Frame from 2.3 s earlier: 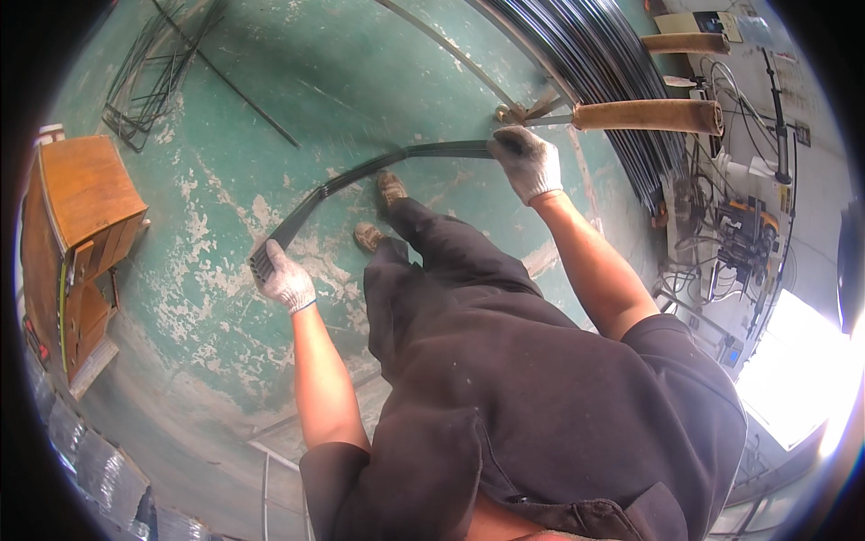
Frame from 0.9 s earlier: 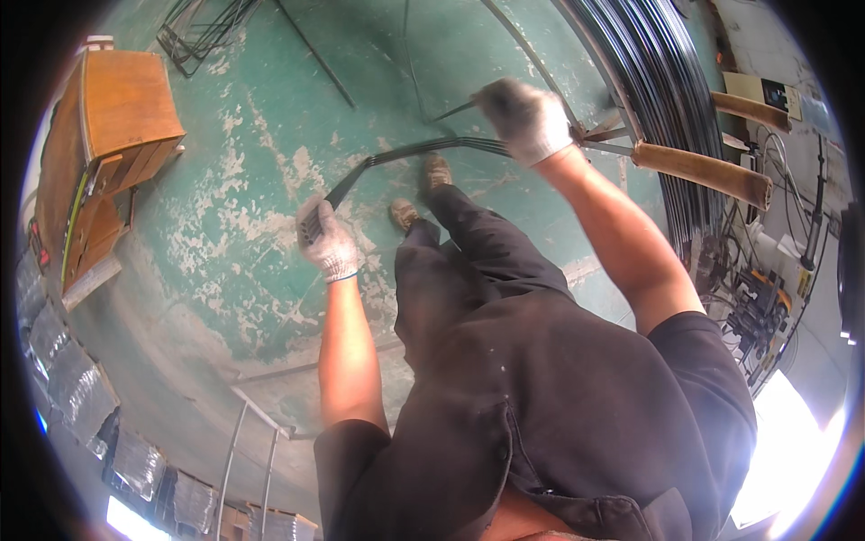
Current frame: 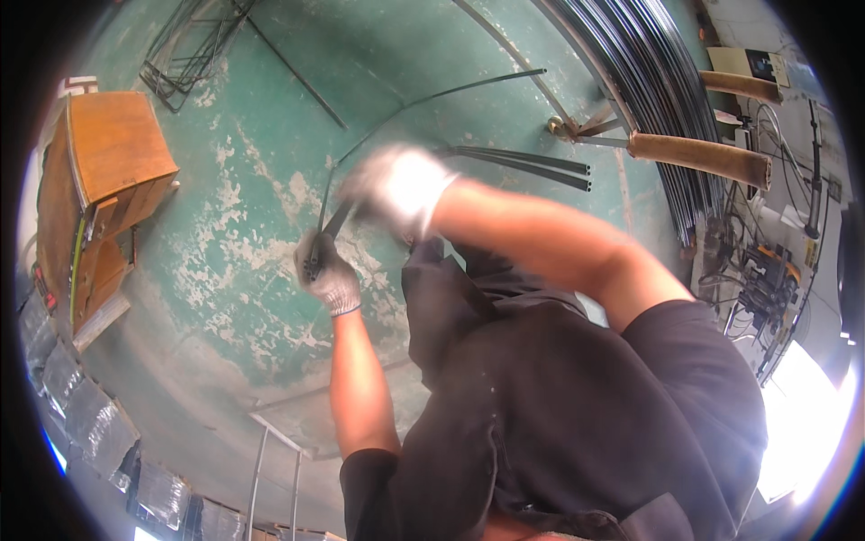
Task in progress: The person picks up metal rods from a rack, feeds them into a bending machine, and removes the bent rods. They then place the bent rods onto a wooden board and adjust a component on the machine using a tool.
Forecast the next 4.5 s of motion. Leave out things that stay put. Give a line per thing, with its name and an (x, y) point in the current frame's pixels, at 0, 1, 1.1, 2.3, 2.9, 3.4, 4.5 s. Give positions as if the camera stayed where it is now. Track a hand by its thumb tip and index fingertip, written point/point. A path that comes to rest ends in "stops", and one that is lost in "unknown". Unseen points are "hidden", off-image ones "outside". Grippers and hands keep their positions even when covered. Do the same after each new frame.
bundle of bent black metal rods: (457, 151) (410, 162) (410, 162) (421, 161) (429, 157) (412, 161) (413, 131)
left hand: (323, 237)/(313, 232) (318, 223)/(312, 219) (319, 223)/(312, 220) (315, 215)/(313, 217) (312, 215)/(306, 210) (312, 211)/(306, 209) (283, 189)/(280, 187)
right hand: (365, 205)/(349, 195) (575, 158)/(569, 158) (573, 158)/(568, 158) (562, 154)/(568, 146) (549, 145)/(554, 139) (552, 140)/(556, 135) (510, 91)/(512, 86)

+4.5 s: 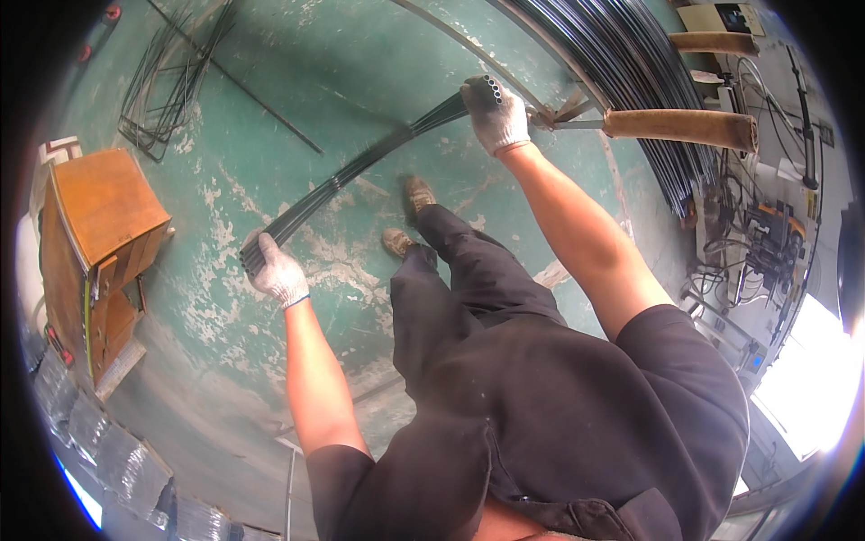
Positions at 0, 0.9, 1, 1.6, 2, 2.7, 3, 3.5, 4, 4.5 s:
bundle of bent black metal rods: (370, 157) (375, 147) (376, 146) (376, 147) (375, 162) (376, 167) (370, 171) (360, 176) (355, 150) (360, 135)
U-shaped black metal rod: hidden hidden hidden (400, 155) (479, 194) (477, 204) (432, 205) (357, 206) (357, 152) (368, 141)
left hand: (261, 233)/(259, 232) (277, 246)/(251, 229) (278, 250)/(249, 229) (260, 238)/(252, 232) (255, 212)/(256, 209) (256, 210)/(256, 210) (258, 209)/(258, 207) (267, 207)/(266, 205) (259, 216)/(258, 211) (251, 215)/(253, 214)
right hand: (462, 96)/(464, 90) (468, 104)/(479, 75) (474, 106)/(481, 79) (590, 134)/(579, 144) (636, 238)/(620, 243) (635, 288)/(614, 285) (534, 261)/(521, 262) (311, 268)/(314, 266) (321, 264)/(313, 236) (485, 122)/(488, 122)

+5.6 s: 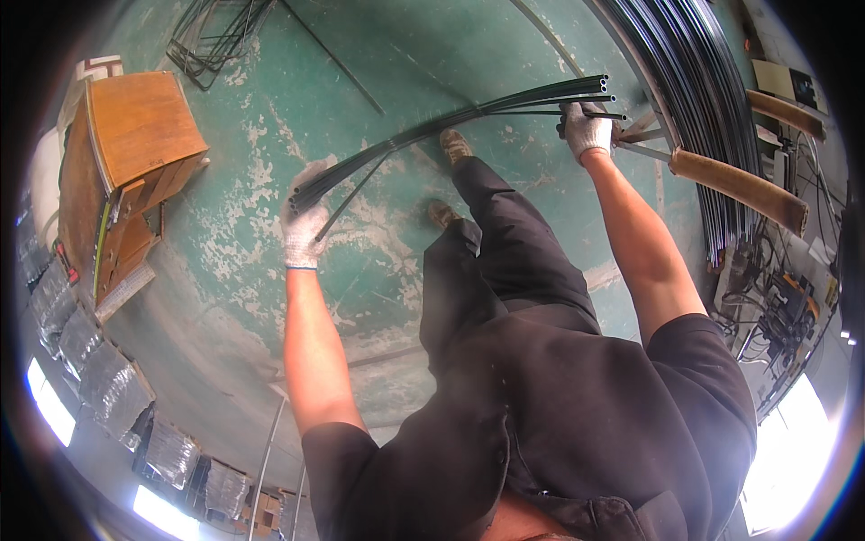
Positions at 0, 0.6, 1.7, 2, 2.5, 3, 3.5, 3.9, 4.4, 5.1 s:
bundle of bent black metal rods: (434, 127) (434, 127) (433, 126) (434, 125) (434, 124) (455, 106) (507, 63) (514, 60) stops
U-shaped black metal rod: (438, 133) (437, 132) hidden hidden hidden hidden hidden hidden hidden (595, 8)
left hand: (324, 205)/(314, 167) (335, 209)/(316, 171) (324, 182)/(316, 176) (323, 178)/(312, 174) (323, 176)/(317, 172) (359, 44)/(356, 43) outside outside outside outside
right hand: (568, 101)/(560, 109) (568, 101)/(559, 107) (555, 89)/(563, 81) (556, 89)/(559, 75) (556, 90)/(556, 80) (617, 83)/(620, 84) (669, 93)/(669, 96) (657, 83)/(663, 93) (663, 86)/(661, 97) (654, 99)/(652, 106)

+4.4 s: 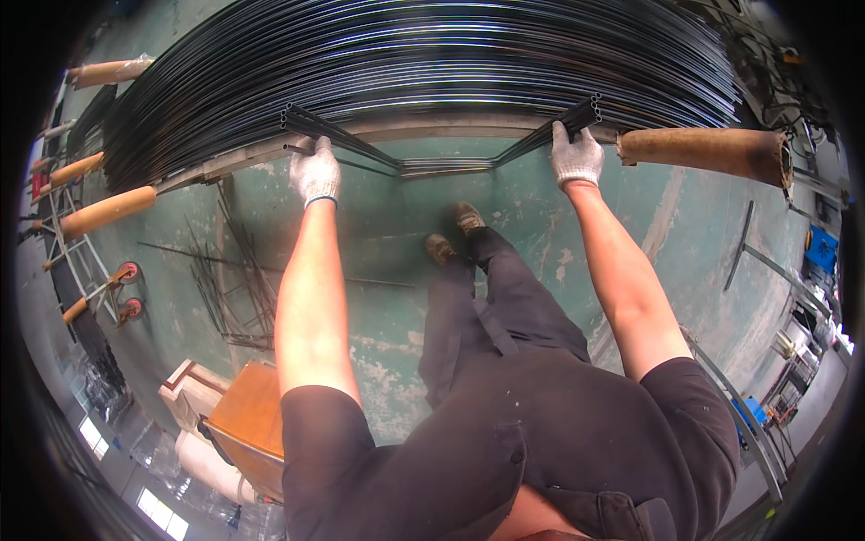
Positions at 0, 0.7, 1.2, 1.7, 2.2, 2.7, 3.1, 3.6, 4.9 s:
U-shaped black metal rod: hidden (437, 184) (307, 463) (308, 504) (242, 481) (237, 490) (261, 474) (272, 431) (267, 434)
left hand: (323, 138)/(318, 137) (316, 238)/(315, 232) (227, 478)/(235, 476) (216, 510)/(218, 509) (197, 535)/(195, 530) (288, 494)/(292, 490) (296, 475)/(295, 471) (315, 469)/(319, 467) (288, 436)/(291, 439)
right hand: (555, 122)/(564, 125) (559, 158)/(565, 160) (320, 346)/(310, 317) (346, 487)/(334, 487) (244, 442)/(243, 437) (165, 494)/(168, 482) (177, 499)/(179, 494) (231, 436)/(232, 428) (254, 428)/(252, 428)

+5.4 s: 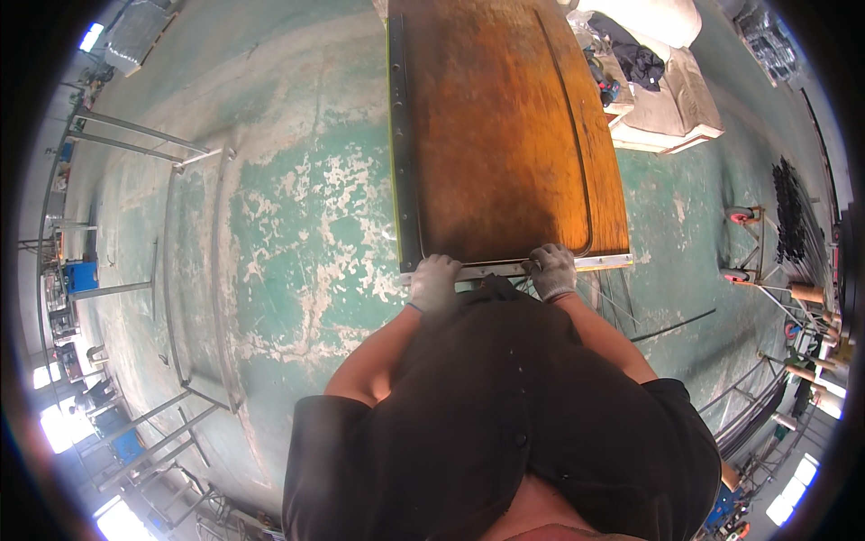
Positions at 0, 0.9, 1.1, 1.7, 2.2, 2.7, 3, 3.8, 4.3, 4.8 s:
U-shaped black metal rod: (500, 261) (570, 232) (514, 251) (498, 254) (499, 262) (504, 260) (507, 261) (527, 266) (388, 417) outside
left hand: (454, 277)/(459, 269) (584, 167)/(582, 155) (513, 123)/(531, 100) (429, 229)/(425, 212) (451, 278)/(455, 268) (450, 282)/(455, 271) (452, 283)/(453, 271) (455, 263)/(449, 255) (286, 484)/(298, 454) outside
right hand: (526, 264)/(533, 258) (567, 229)/(568, 217) (516, 255)/(509, 240) (504, 255)/(505, 253) (503, 260)/(504, 262) (534, 244)/(539, 237) (592, 233)/(593, 220) (628, 188)/(613, 212) (382, 438)/(370, 417) outside

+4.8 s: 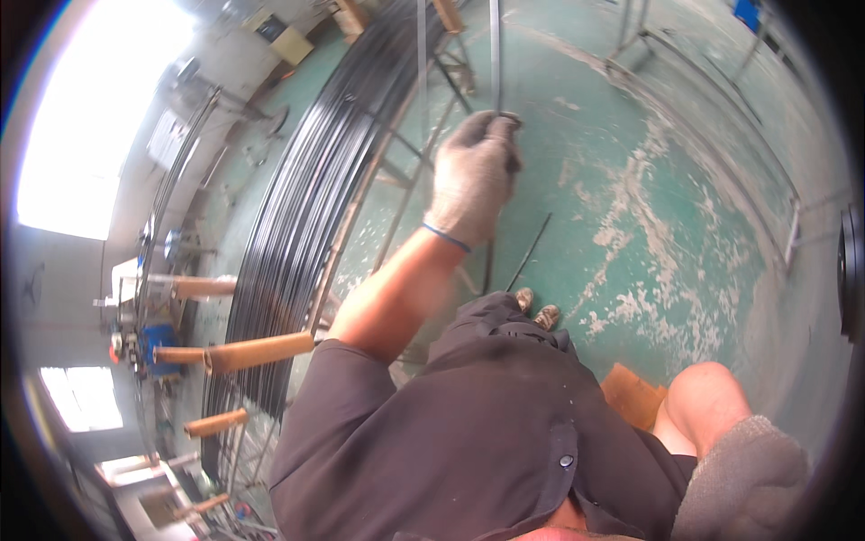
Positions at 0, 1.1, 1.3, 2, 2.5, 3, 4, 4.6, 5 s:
U-shaped black metal rod: (489, 257) (355, 242) (370, 268) (353, 224) (353, 224) hidden hidden hidden hidden
U-shaped black metal rod: hidden hidden hidden (415, 130) (458, 174) (613, 292) (611, 454) stops
left hand: (506, 118)/(516, 123) (259, 257)/(264, 254) (273, 277)/(275, 277) (349, 208)/(345, 201) (463, 203)/(465, 194) (640, 194)/(638, 198) (675, 415)/(685, 413) (632, 424)/(636, 429) (639, 421)/(636, 429)
right hand: outside (384, 124)/(394, 113) (389, 119)/(399, 113) (451, 87)/(456, 88) (498, 55)/(506, 61) (776, 343)/(784, 358) (582, 518)/(575, 515) (584, 481)/(582, 483) (584, 480)/(580, 482)

